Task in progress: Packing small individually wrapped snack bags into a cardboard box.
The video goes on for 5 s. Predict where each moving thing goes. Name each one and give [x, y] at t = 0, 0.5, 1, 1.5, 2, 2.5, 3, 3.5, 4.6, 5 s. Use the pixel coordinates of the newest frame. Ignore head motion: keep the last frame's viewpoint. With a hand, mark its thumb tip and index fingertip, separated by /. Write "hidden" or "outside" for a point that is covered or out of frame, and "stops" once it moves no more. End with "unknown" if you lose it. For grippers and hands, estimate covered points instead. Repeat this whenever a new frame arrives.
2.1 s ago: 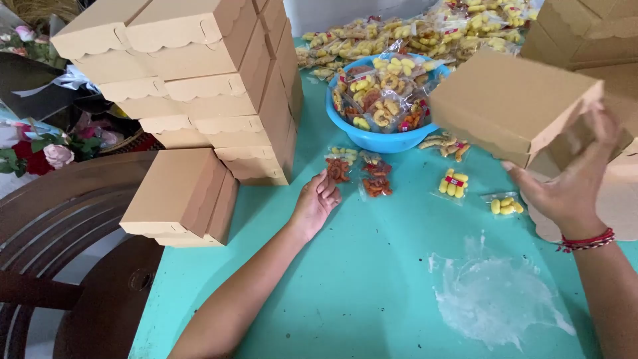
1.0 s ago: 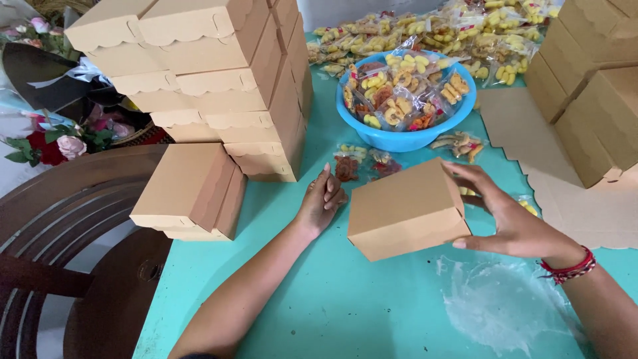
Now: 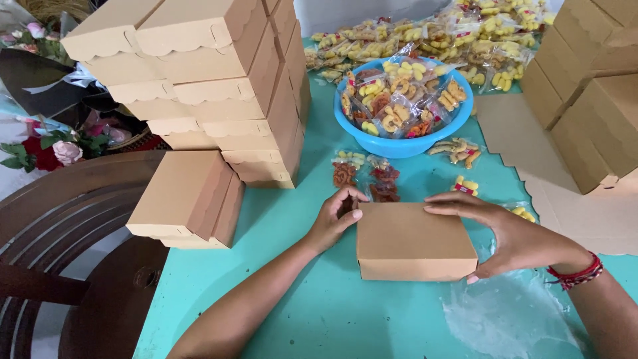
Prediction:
cardboard box with scalloped lid: [415, 240] [418, 248] [414, 251] [410, 237] [410, 239] [412, 239] [412, 249] [409, 261] [407, 269] [406, 275]
bag of yellow puffs with red label: [465, 187] [465, 187] [465, 187] [465, 187] [465, 187] [465, 187] [465, 187] [466, 191] [468, 202] [468, 202]
left hand: [361, 210]/[366, 204] [347, 238]/[372, 213] [350, 233]/[374, 217] [346, 211]/[346, 226] [354, 213]/[332, 163] [360, 224]/[339, 163] [372, 230]/[366, 177] [374, 232]/[376, 199] [371, 237]/[379, 204] [370, 253]/[386, 209]
right hand: [460, 279]/[423, 211] [474, 258]/[437, 211] [470, 237]/[448, 209] [465, 222]/[451, 205] [461, 212]/[453, 164] [461, 209]/[458, 159] [460, 206]/[447, 176] [468, 204]/[463, 177] [469, 216]/[462, 186] [477, 199]/[473, 185]

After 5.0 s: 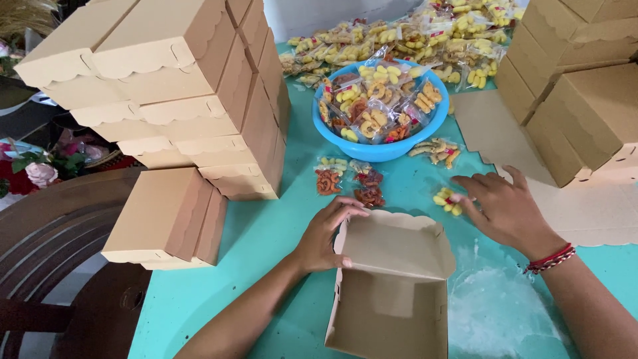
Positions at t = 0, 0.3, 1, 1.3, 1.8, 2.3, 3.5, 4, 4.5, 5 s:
cardboard box with scalloped lid: [391, 282] [390, 284] [393, 277] [402, 270] [401, 268] [398, 265] [402, 285] [403, 274] [403, 268] [401, 267]
bag of yellow puffs with red label: [450, 201] [448, 203] [445, 208] [445, 207] [444, 205] [445, 206] [398, 239] [388, 309] [374, 310] [365, 301]
left hand: [353, 263]/[368, 216] [351, 266]/[370, 218] [358, 252]/[365, 207] [366, 247]/[361, 201] [364, 245]/[360, 201] [359, 237]/[358, 199] [363, 268]/[367, 206] [366, 256]/[366, 202] stops
right hand: [457, 199]/[454, 184] [464, 223]/[432, 190] [453, 229]/[433, 194] [448, 226]/[435, 191] [447, 225]/[436, 190] [448, 227]/[439, 184] [412, 261]/[390, 198] [397, 327]/[381, 293] [391, 329]/[380, 301] [379, 319]/[367, 285]

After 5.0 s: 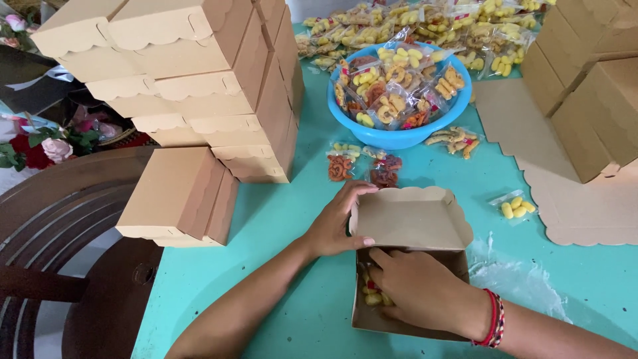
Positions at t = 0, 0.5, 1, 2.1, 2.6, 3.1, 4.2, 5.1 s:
cardboard box with scalloped lid: [411, 257] [411, 256] [411, 254] [409, 252] [393, 245] [404, 256] stops
bag of yellow puffs with red label: [373, 289] [372, 284] [371, 281] [370, 278] [364, 277] [367, 280] [367, 283] [371, 284]
bag of red-orange snacks: [340, 168] [340, 168] [340, 168] [340, 168] [340, 168] [340, 166] [350, 173] [327, 172]
left hand: [375, 240]/[378, 191] [375, 233]/[377, 191] [374, 229]/[376, 190] [371, 230]/[374, 185] [325, 175]/[334, 161] [342, 181]/[338, 173] [350, 201]/[348, 164] [335, 177]/[319, 154]
right hand: [384, 308]/[374, 274] [381, 303]/[371, 275] [378, 303]/[374, 275] [385, 302]/[374, 270] [382, 296]/[372, 272] [389, 301]/[379, 277] [376, 304]/[374, 283] [375, 266]/[376, 247]

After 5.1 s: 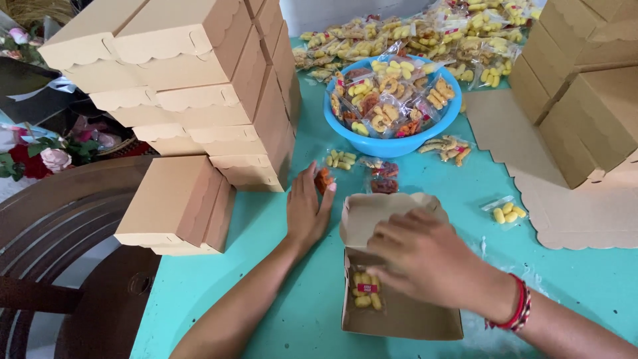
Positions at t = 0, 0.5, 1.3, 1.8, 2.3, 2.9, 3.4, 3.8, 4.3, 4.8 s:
bag of red-orange snacks: [323, 181] [309, 190] [368, 237] [384, 227] [401, 283] [395, 296] [389, 302] [386, 302] hidden hidden
left hand: [331, 185]/[315, 163] [315, 213]/[275, 175] [371, 268]/[333, 204] [340, 238]/[337, 182] [346, 211]/[353, 178] [347, 217]/[359, 183] [348, 216]/[360, 186] [348, 216]/[362, 188] [349, 216]/[364, 192] [348, 216]/[364, 193]
right hand: [370, 271]/[371, 252] [375, 243]/[364, 213] [369, 264]/[365, 214] [383, 253]/[378, 204] [404, 314]/[382, 265] [402, 312]/[386, 279] [400, 310]/[383, 282] [394, 307]/[384, 281] [394, 299]/[397, 289] [389, 301]/[388, 281]

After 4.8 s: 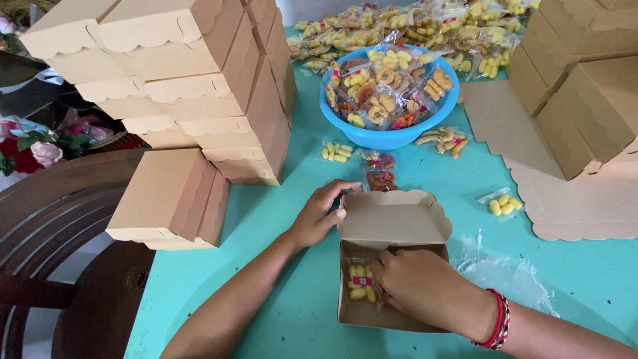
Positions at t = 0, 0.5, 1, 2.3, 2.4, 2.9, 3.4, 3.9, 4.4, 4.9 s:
bag of golden curled snacks: [368, 156] [368, 156] [368, 156] [362, 152] [361, 153] [381, 158] [423, 155] [452, 144] [446, 154] [459, 152]
right hand: [385, 292]/[384, 273] [392, 283]/[380, 270] [408, 210]/[395, 205] [380, 177]/[370, 172] [381, 177]/[367, 172] [392, 181]/[386, 171] [428, 162]/[442, 152] [461, 151]/[454, 142] [458, 164]/[434, 142] [461, 162]/[492, 161]

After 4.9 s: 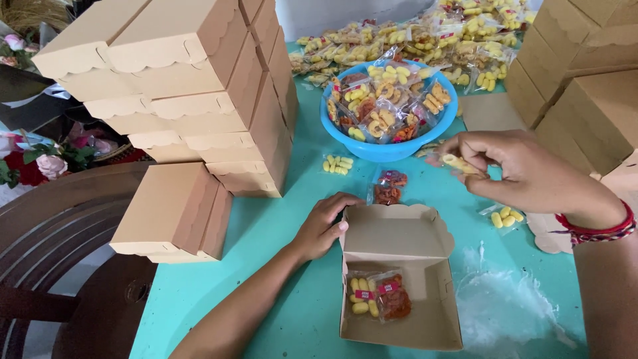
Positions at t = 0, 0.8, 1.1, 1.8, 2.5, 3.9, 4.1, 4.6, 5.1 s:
bag of golden curled snacks: [462, 167] [452, 192] [449, 191] [469, 166] [467, 191] [467, 191] [467, 191] [467, 191] hidden
bag of golden curled snacks with red label: [451, 154] [451, 154] [451, 154] [451, 154] [455, 155] [453, 150] [453, 150] [438, 176] [437, 227]
right hand: [464, 175]/[494, 174] [443, 226]/[455, 185] [439, 226]/[441, 178] [461, 175]/[457, 168] [448, 173]/[452, 138] [448, 177]/[466, 151] [451, 183]/[450, 127] [445, 208]/[419, 143] [447, 261]/[409, 184]

